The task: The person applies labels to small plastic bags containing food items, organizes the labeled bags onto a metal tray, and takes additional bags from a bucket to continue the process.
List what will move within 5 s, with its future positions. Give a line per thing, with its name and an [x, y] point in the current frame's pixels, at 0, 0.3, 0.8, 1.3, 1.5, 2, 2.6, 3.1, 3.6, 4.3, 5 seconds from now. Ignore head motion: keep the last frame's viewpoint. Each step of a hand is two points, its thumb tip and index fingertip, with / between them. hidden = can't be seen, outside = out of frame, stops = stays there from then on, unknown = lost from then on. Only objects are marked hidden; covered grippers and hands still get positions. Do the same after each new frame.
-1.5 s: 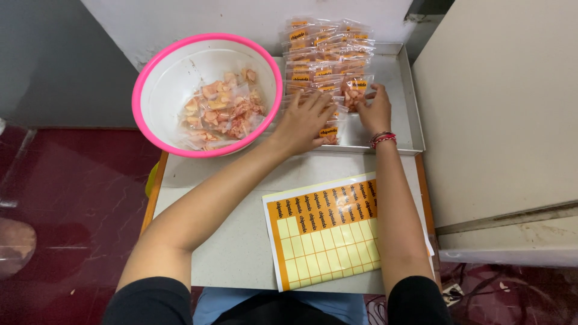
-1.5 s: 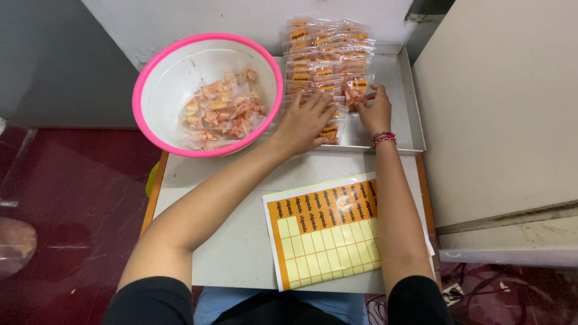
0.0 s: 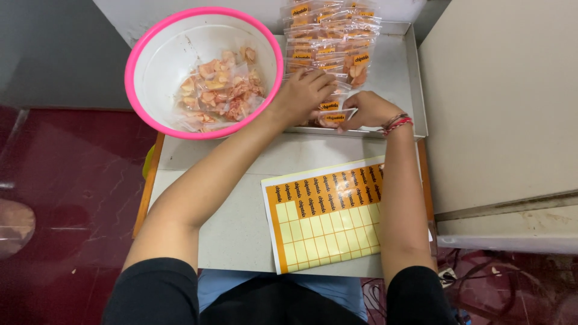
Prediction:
small labeled bag of chips: [359, 66] [359, 66] [359, 66] [359, 66] [359, 66] [357, 61] [358, 61] [358, 65] [357, 61] [366, 57] [360, 57]
left hand: [319, 115]/[334, 89] [315, 117]/[336, 84] [300, 107]/[320, 76] [298, 107]/[318, 75] [306, 117]/[319, 75] [320, 142]/[331, 111] [322, 143]/[326, 110] [317, 142]/[319, 113] [315, 143]/[320, 114] [315, 142]/[319, 116] [315, 143]/[319, 119]
right hand: [340, 130]/[344, 120] [341, 120]/[339, 120] [340, 123]/[345, 127] [338, 118]/[335, 122] [337, 127]/[339, 125] [360, 54]/[345, 60] [356, 53]/[338, 60] [354, 79]/[372, 69] [341, 85]/[377, 39] [346, 67]/[388, 31] [338, 69]/[374, 28]

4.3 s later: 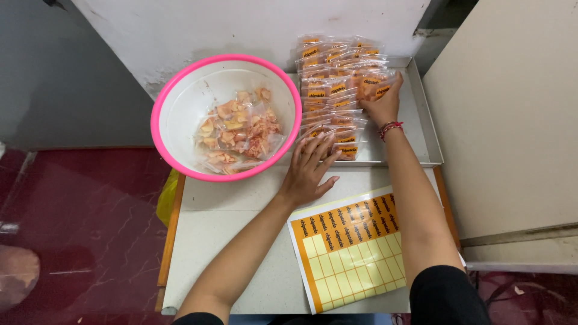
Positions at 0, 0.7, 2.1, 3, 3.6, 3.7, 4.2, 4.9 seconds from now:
small labeled bag of chips: [377, 91] [373, 92] [374, 98] [368, 102] [367, 100] [368, 99] [372, 103] [372, 103]
left hand: [339, 176]/[342, 151] [339, 176]/[343, 154] [338, 176]/[343, 155] [338, 177]/[344, 156] [339, 177]/[344, 156] [338, 177]/[344, 156] [340, 176]/[346, 158] [334, 175]/[336, 166]
right hand: [358, 101]/[396, 67] [352, 104]/[384, 66] [365, 103]/[397, 75] [363, 96]/[390, 78] [366, 90]/[391, 72] [373, 82]/[393, 73] [405, 85]/[416, 74] [394, 180]/[401, 167]

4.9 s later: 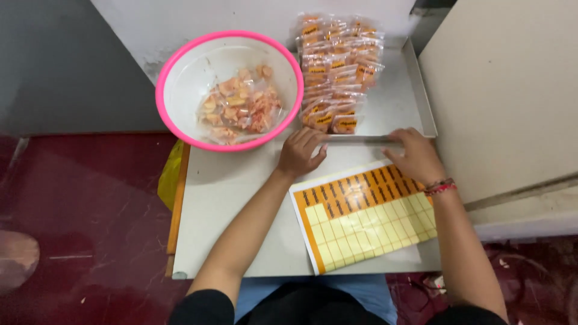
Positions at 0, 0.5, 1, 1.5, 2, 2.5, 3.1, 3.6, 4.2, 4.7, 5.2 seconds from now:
orange and yellow label sheets: [368, 214] [367, 216] [368, 208] [378, 171] [367, 172] [391, 163] [393, 96] [382, 106] [356, 126] [351, 130] [349, 131]
left hand: [327, 146]/[330, 138] [331, 154]/[329, 153] [329, 156]/[338, 151] [346, 186]/[342, 181] [338, 186]/[335, 182] [351, 188]/[346, 191] [302, 138]/[310, 139] [331, 162]/[326, 159] [320, 159]/[321, 155] [322, 155]/[322, 158] [323, 154]/[320, 153]
right hand: [384, 151]/[390, 139] [399, 198]/[433, 172] [419, 185]/[430, 154] [411, 139]/[442, 118] outside/[328, 317] [411, 190]/[461, 177] [388, 152]/[402, 133] [387, 142]/[390, 122] [374, 152]/[372, 134] [370, 150]/[369, 137] [368, 151]/[366, 140]

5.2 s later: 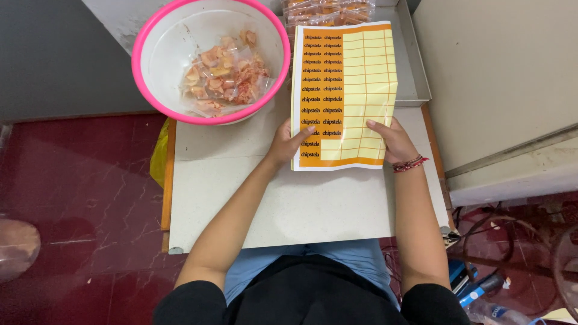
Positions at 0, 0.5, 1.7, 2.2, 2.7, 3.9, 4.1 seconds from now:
orange and yellow label sheets: [344, 97] [345, 96] [339, 77] [340, 78] [337, 79] [340, 76] [340, 70]
orange chipstela sticker: [331, 133] [333, 134] [328, 113] stops
left hand: [318, 124]/[315, 124] [319, 125]/[315, 120] [303, 114]/[300, 110] [306, 114]/[303, 110] [305, 113]/[301, 109] [322, 128]/[316, 103] [329, 132]/[327, 109]
right hand: [365, 120]/[363, 108] [367, 122]/[364, 108] [422, 109]/[366, 89] [393, 125]/[359, 93] [315, 157]/[320, 129] [335, 143]/[347, 132] [334, 146]/[334, 136]

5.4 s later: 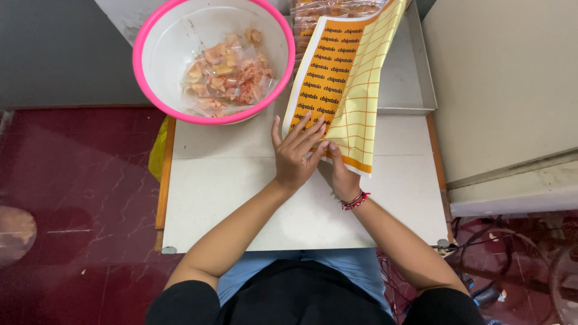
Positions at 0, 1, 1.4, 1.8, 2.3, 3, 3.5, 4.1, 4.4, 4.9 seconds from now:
orange and yellow label sheets: [343, 88] [342, 85] [342, 84] [343, 83] [338, 83] [338, 84] [339, 87] [346, 92] [355, 94] [360, 92]
left hand: [329, 142]/[328, 129] [327, 137]/[322, 133] [323, 134]/[320, 131] [324, 135]/[320, 132] [320, 131]/[316, 136] [324, 136]/[317, 133] [321, 133]/[315, 128] [326, 128]/[322, 132] [331, 124]/[326, 127] [330, 132]/[327, 131]
right hand: [331, 152]/[341, 136] [330, 145]/[347, 125] [330, 147]/[344, 128] [329, 147]/[343, 129] [329, 150]/[341, 131] [330, 152]/[340, 134] [327, 146]/[344, 125] [330, 143]/[346, 128] [335, 141]/[348, 129] [327, 223]/[314, 220]

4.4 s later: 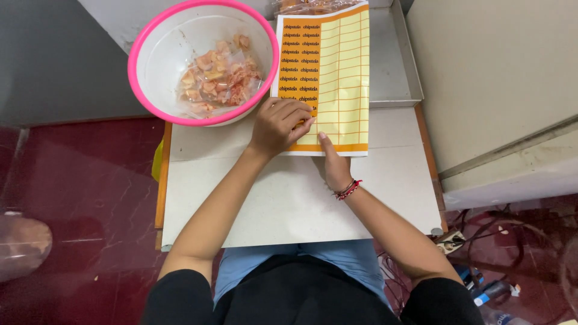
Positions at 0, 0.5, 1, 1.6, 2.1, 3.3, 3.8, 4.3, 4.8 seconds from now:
orange and yellow label sheets: [321, 81] [321, 78] [308, 69] [294, 73] stops
orange chipstela sticker: hidden hidden [313, 114] [311, 114] [310, 115] [307, 121] [303, 124] [303, 127] [307, 117]
left hand: [312, 115]/[307, 119] [314, 124]/[310, 124] [311, 131]/[305, 118] [312, 132]/[305, 110] [311, 133]/[305, 110] [305, 132]/[299, 114] [306, 132]/[299, 118] [303, 132]/[299, 120] [308, 137]/[302, 117]
right hand: [321, 133]/[335, 122] [314, 213]/[302, 211] [320, 132]/[319, 130] [318, 117]/[316, 119] [315, 116]/[316, 117] [316, 124]/[313, 125] [310, 130]/[308, 129] [319, 120]/[314, 119] [317, 119]/[319, 119]

